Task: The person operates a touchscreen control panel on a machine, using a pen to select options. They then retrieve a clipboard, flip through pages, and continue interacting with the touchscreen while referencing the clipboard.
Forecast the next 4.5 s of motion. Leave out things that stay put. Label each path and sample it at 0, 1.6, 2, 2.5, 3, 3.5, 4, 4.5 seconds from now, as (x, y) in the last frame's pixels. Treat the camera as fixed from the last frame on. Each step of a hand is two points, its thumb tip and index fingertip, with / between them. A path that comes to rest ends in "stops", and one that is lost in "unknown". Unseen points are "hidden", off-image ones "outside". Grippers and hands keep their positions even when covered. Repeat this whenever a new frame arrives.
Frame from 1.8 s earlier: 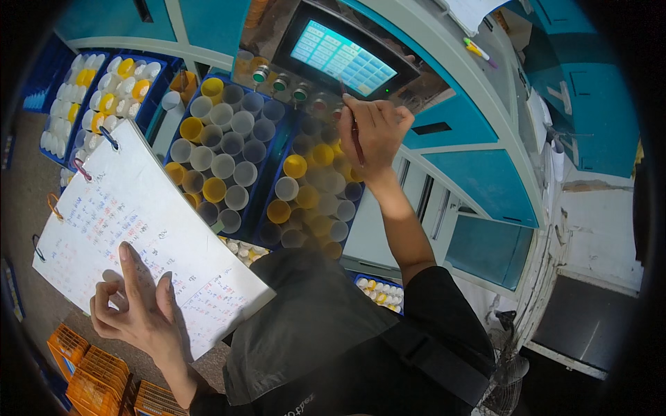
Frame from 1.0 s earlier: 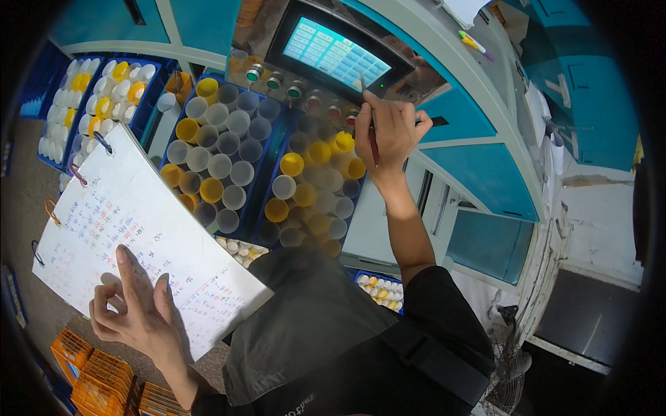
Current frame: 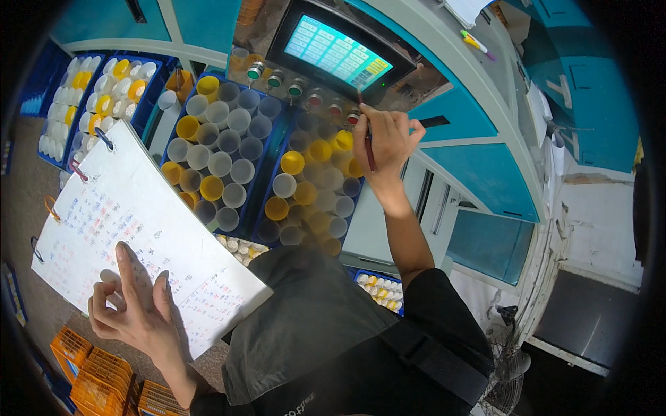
dark red pen: (366, 132) (333, 104) (342, 114) (353, 121) (348, 118) (331, 99) (341, 103) (339, 102)
right hand: (361, 117)/(362, 106) (327, 87)/(327, 77) (334, 102)/(338, 94) (350, 109)/(348, 102) (342, 107)/(342, 100) (324, 89)/(328, 76) (334, 87)/(334, 76) (331, 87)/(332, 75)

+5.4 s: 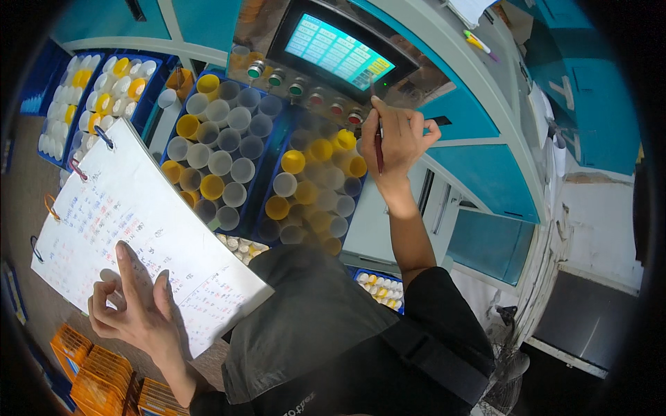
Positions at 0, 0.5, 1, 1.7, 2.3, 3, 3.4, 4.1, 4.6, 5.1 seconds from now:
dark red pen: (377, 127) (375, 123) (369, 107) (349, 116) (359, 124) (371, 133) (377, 130) (372, 104) (369, 116) (392, 123)
right hand: (373, 111)/(374, 98) (370, 105)/(373, 92) (361, 93)/(365, 78) (336, 105)/(340, 96) (277, 122)/(275, 85) (367, 120)/(368, 107) (372, 113)/(373, 101) (366, 88)/(366, 75) (362, 99)/(361, 90) (283, 169)/(291, 147)

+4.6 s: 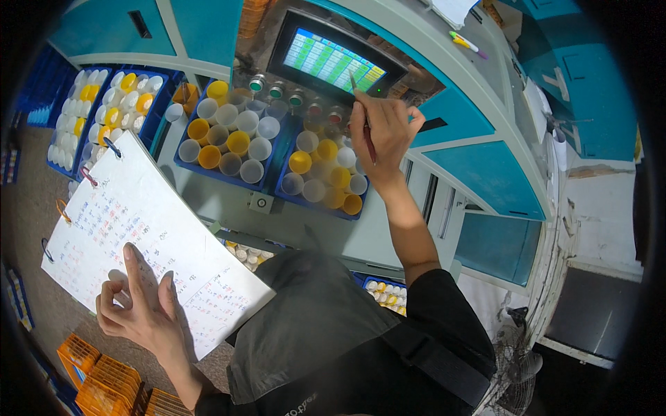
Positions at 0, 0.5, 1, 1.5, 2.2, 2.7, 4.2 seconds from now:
dark red pen: (364, 121) (387, 126) (409, 132) (466, 78) (466, 78) (466, 79) (358, 120)
ring-bound handwritten note pages: (148, 245) (148, 245) (145, 247) (155, 260) hidden hidden (151, 269)
left hand: (168, 277)/(131, 253) (169, 275)/(131, 250) (160, 284)/(113, 268) (127, 327)/(96, 314) unknown
right hand: (357, 105)/(355, 97) (286, 175)/(293, 155) (391, 118)/(401, 94) (450, 69)/(459, 59) (449, 68)/(459, 59) (451, 68)/(462, 59) (350, 104)/(346, 90)

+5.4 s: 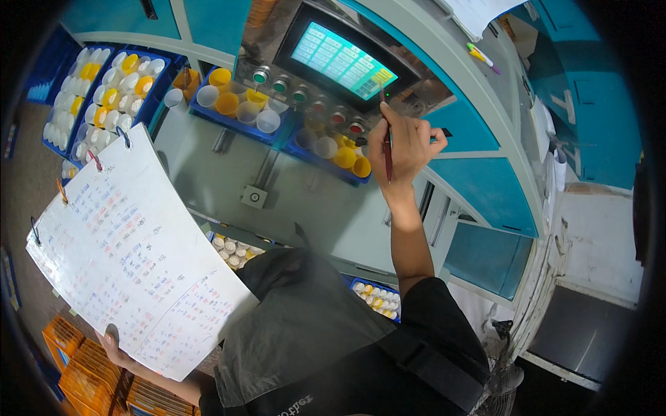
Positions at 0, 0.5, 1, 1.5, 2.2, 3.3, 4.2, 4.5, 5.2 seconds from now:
dark red pen: (386, 137) (326, 95) (336, 107) (343, 119) (355, 129) (372, 115) (450, 105) (461, 93) (465, 81)
right hand: (383, 119)/(380, 104) (321, 86)/(318, 69) (331, 100)/(329, 84) (340, 103)/(336, 89) (356, 116)/(351, 102) (369, 102)/(366, 89) (427, 93)/(450, 76) (444, 83)/(464, 73) (448, 67)/(467, 59)

